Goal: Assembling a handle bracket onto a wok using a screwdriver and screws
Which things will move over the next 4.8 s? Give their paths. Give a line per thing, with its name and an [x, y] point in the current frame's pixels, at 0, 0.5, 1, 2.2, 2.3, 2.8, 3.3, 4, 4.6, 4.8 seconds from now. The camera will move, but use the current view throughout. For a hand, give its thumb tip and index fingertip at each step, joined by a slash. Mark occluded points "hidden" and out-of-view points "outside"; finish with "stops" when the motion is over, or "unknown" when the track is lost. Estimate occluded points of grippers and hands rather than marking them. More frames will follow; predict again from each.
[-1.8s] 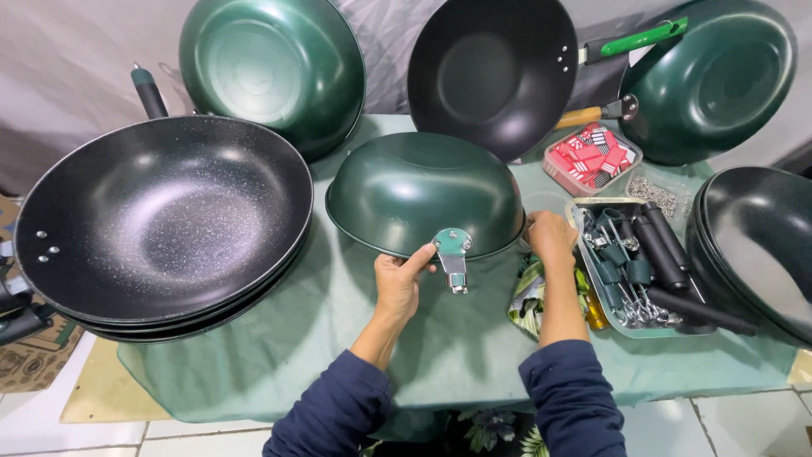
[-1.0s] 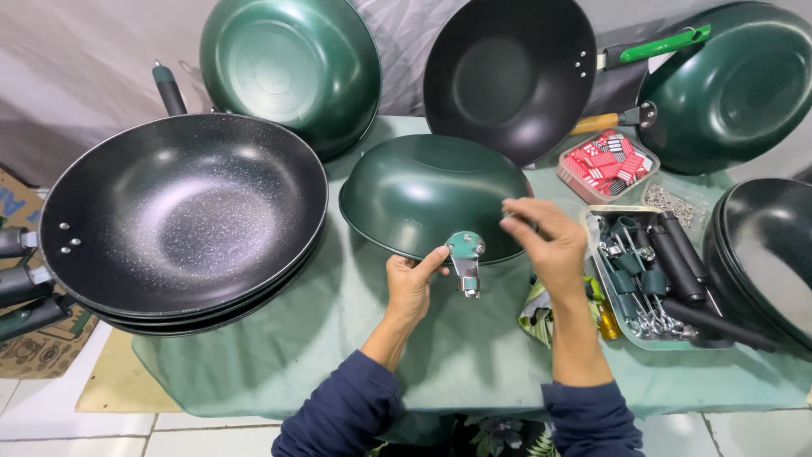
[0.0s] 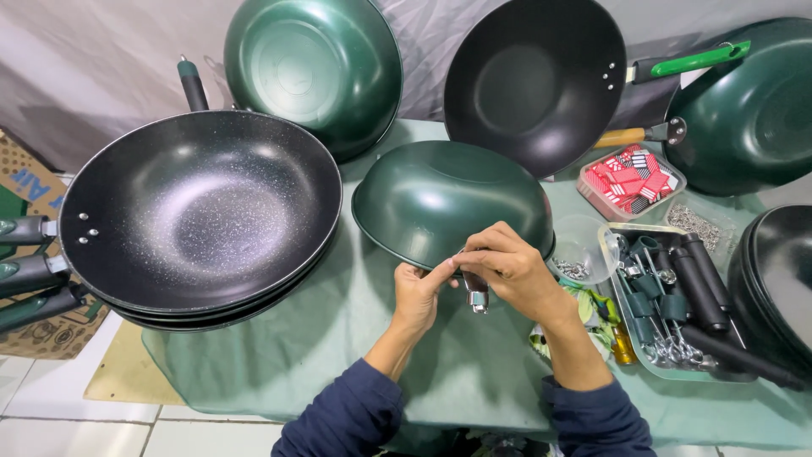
right hand: [459, 260]/[455, 260] [455, 261]/[453, 255] [464, 258]/[456, 254] [469, 256]/[459, 257] [468, 256]/[460, 258] [459, 265]/[459, 249] [454, 265]/[455, 248] [502, 255]/[469, 261] stops

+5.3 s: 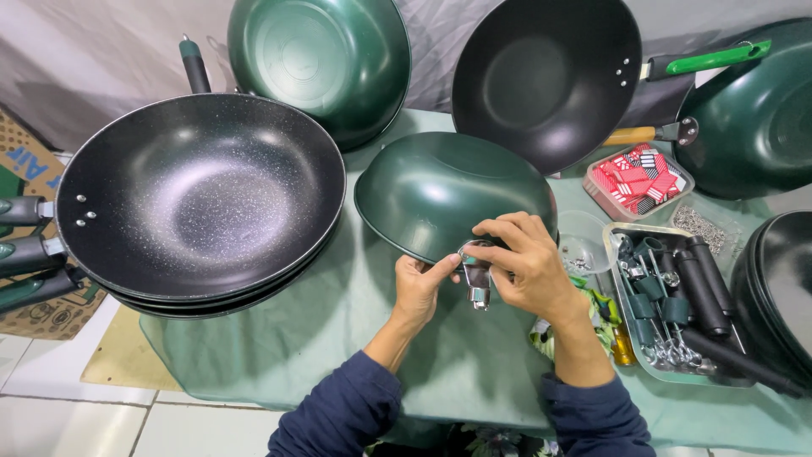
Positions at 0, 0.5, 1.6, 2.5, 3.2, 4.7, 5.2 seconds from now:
right hand: [501, 252]/[469, 256] [506, 250]/[475, 254] [501, 251]/[471, 255] [502, 248]/[474, 251] [502, 251]/[474, 257] [468, 254]/[466, 253] [465, 254]/[465, 254]

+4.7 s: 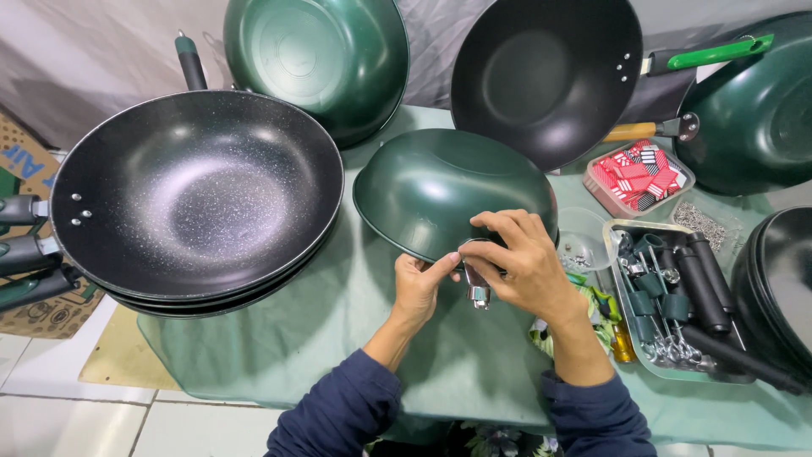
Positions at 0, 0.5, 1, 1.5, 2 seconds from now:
right hand: [467, 252]/[465, 251] [464, 252]/[464, 252] [462, 251]/[465, 250] [484, 241]/[485, 245] [480, 246]/[482, 244]

